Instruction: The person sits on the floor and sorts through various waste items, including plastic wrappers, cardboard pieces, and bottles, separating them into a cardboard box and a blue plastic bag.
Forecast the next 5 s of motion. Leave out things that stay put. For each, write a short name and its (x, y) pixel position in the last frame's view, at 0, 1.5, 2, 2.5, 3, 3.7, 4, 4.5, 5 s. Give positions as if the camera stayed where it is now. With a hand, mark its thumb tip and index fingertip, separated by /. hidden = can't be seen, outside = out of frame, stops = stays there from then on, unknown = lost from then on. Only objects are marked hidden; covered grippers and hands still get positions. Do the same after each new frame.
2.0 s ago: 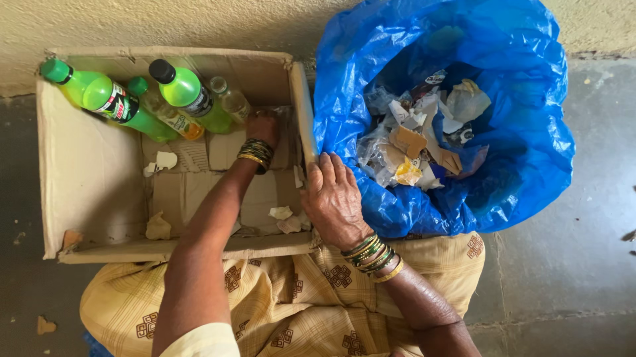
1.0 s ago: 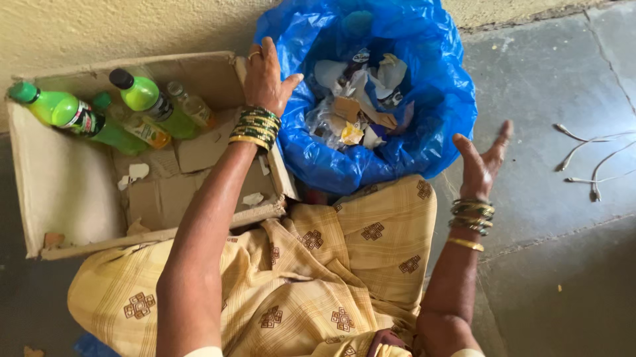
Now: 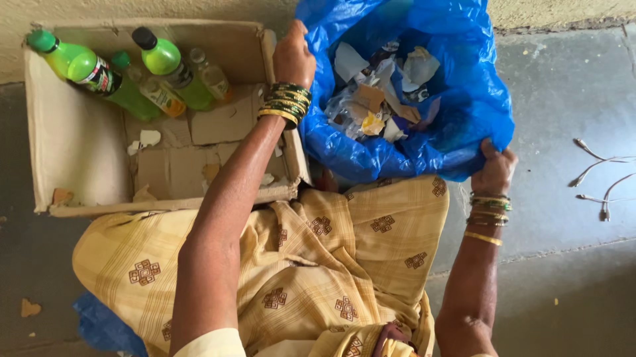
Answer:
blue plastic bag: (402, 87) (400, 88) (416, 88) (406, 98) (412, 74) (337, 69) (309, 73) (301, 98) (299, 105)
left hand: (301, 42)/(304, 34) (316, 98)/(310, 89) (336, 85)/(342, 68) (346, 105)/(352, 82) (269, 86)/(267, 56) (184, 143)/(159, 131) (197, 35)/outside (327, 5)/outside outside
right hand: (486, 137)/(485, 140) (438, 164)/(448, 166) (478, 153)/(481, 136) (447, 176)/(449, 151) (541, 126)/(565, 84) (417, 56)/(412, 28) (401, 88)/(389, 69) (330, 182)/(301, 182) (289, 197)/(264, 192)

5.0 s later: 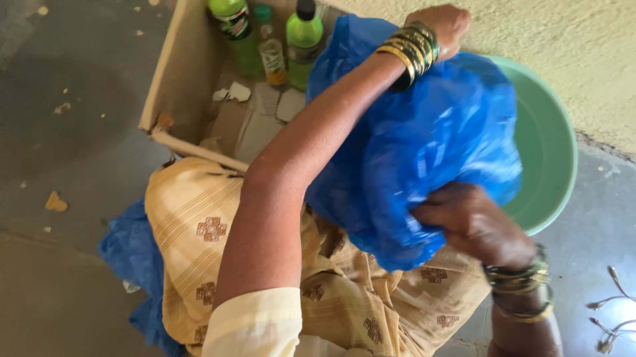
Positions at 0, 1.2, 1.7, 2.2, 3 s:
blue plastic bag: (417, 139) (413, 150) (387, 131) (326, 96) (326, 108)
left hand: (453, 42)/(448, 36) (467, 64)/(450, 58) (369, 33)/(361, 34) (236, 19)/(239, 32) (356, 204)/(371, 182)
right hand: (426, 231)/(408, 216) (417, 208)/(390, 204) (425, 175)/(402, 170) (402, 130)/(397, 113) (360, 157)/(354, 141)

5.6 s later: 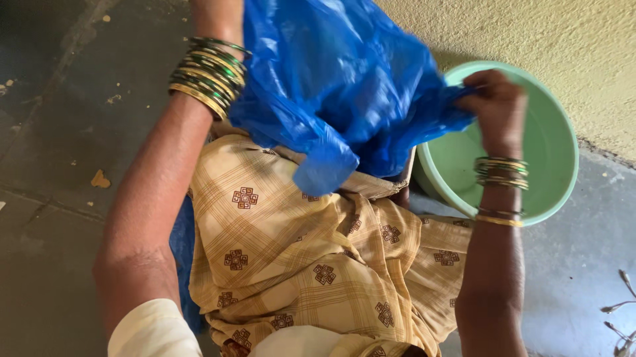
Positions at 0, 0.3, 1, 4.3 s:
blue plastic bag: (343, 84) (350, 81) (358, 109) (314, 98)
right hand: (457, 101)/(462, 84) (479, 73)/(484, 66) (508, 96)/(491, 79) (379, 216)/(392, 169)

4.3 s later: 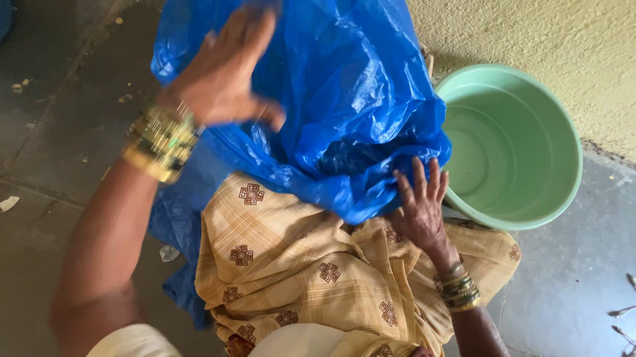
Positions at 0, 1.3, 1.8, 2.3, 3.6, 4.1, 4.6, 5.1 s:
blue plastic bag: (318, 99) (461, 105) (521, 159) (523, 175) (528, 175) (520, 163) (524, 158) (523, 150)
right hand: (382, 217)/(395, 170) (635, 134)/(631, 139) outside outside (477, 153)/(480, 135) (491, 196)/(500, 177) (472, 225)/(471, 218) (506, 220)/(491, 214)

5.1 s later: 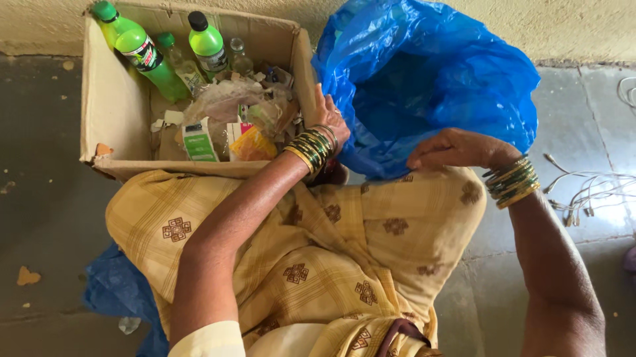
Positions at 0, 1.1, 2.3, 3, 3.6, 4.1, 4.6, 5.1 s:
blue plastic bag: (425, 87) (420, 75) stops
bunch of crumpled plastic wrappers and paper: (229, 107) (229, 107) (229, 107) (212, 113) (227, 92) (248, 58) (235, 105) (238, 116)
small clear plastic scrap: hidden hidden hidden hidden hidden hidden (271, 60) (307, 74)
left hand: (331, 147)/(333, 127) (332, 164)/(314, 130) (249, 154)/(241, 136) (149, 103)/(166, 103) (150, 107)/(169, 102) (226, 118)/(229, 96) (227, 128)/(220, 108) (222, 129)/(214, 110)
right hand: (421, 164)/(410, 163) (349, 125)/(340, 105) (297, 129)/(292, 100) (217, 121)/(224, 91) (254, 100)/(260, 97) (275, 88)/(282, 82) (250, 161)/(237, 149) (342, 99)/(345, 92)

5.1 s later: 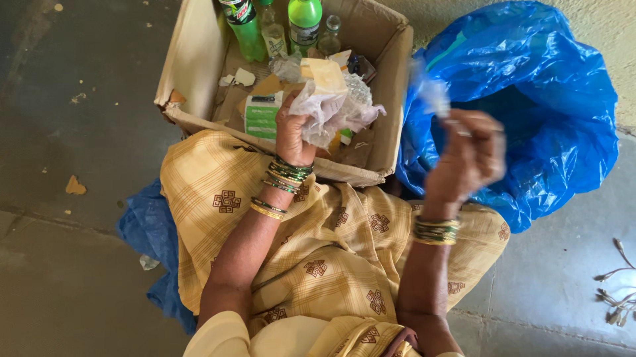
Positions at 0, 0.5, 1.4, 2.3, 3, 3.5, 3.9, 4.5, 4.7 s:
bunch of crumpled plastic wrappers and paper: (330, 104) (340, 115) (336, 124) (343, 124) (352, 139) (351, 137) (346, 126) (345, 116) (334, 112)
clear bubble wrap piece: (356, 94) (367, 104) (440, 114) (502, 126) stops
clear wrapper with tan label: (322, 79) (330, 89) (333, 98) (350, 95) (360, 110) (385, 93) (416, 102) (417, 110) (463, 113)
left hand: (311, 112)/(309, 91) (315, 122)/(315, 93) (313, 120)/(317, 96) (331, 125)/(331, 100) (341, 131)/(343, 112) (343, 128)/(349, 119) (332, 119)/(339, 105) (330, 115)/(338, 108) (325, 108)/(330, 103)
right hand: (455, 129)/(463, 123) (470, 129)/(488, 117) (471, 121)/(475, 119) (362, 110)/(379, 85) (376, 98)/(378, 93) (416, 72)/(414, 78) (460, 93)/(461, 93) (455, 116)/(464, 110) (509, 130)/(514, 125)

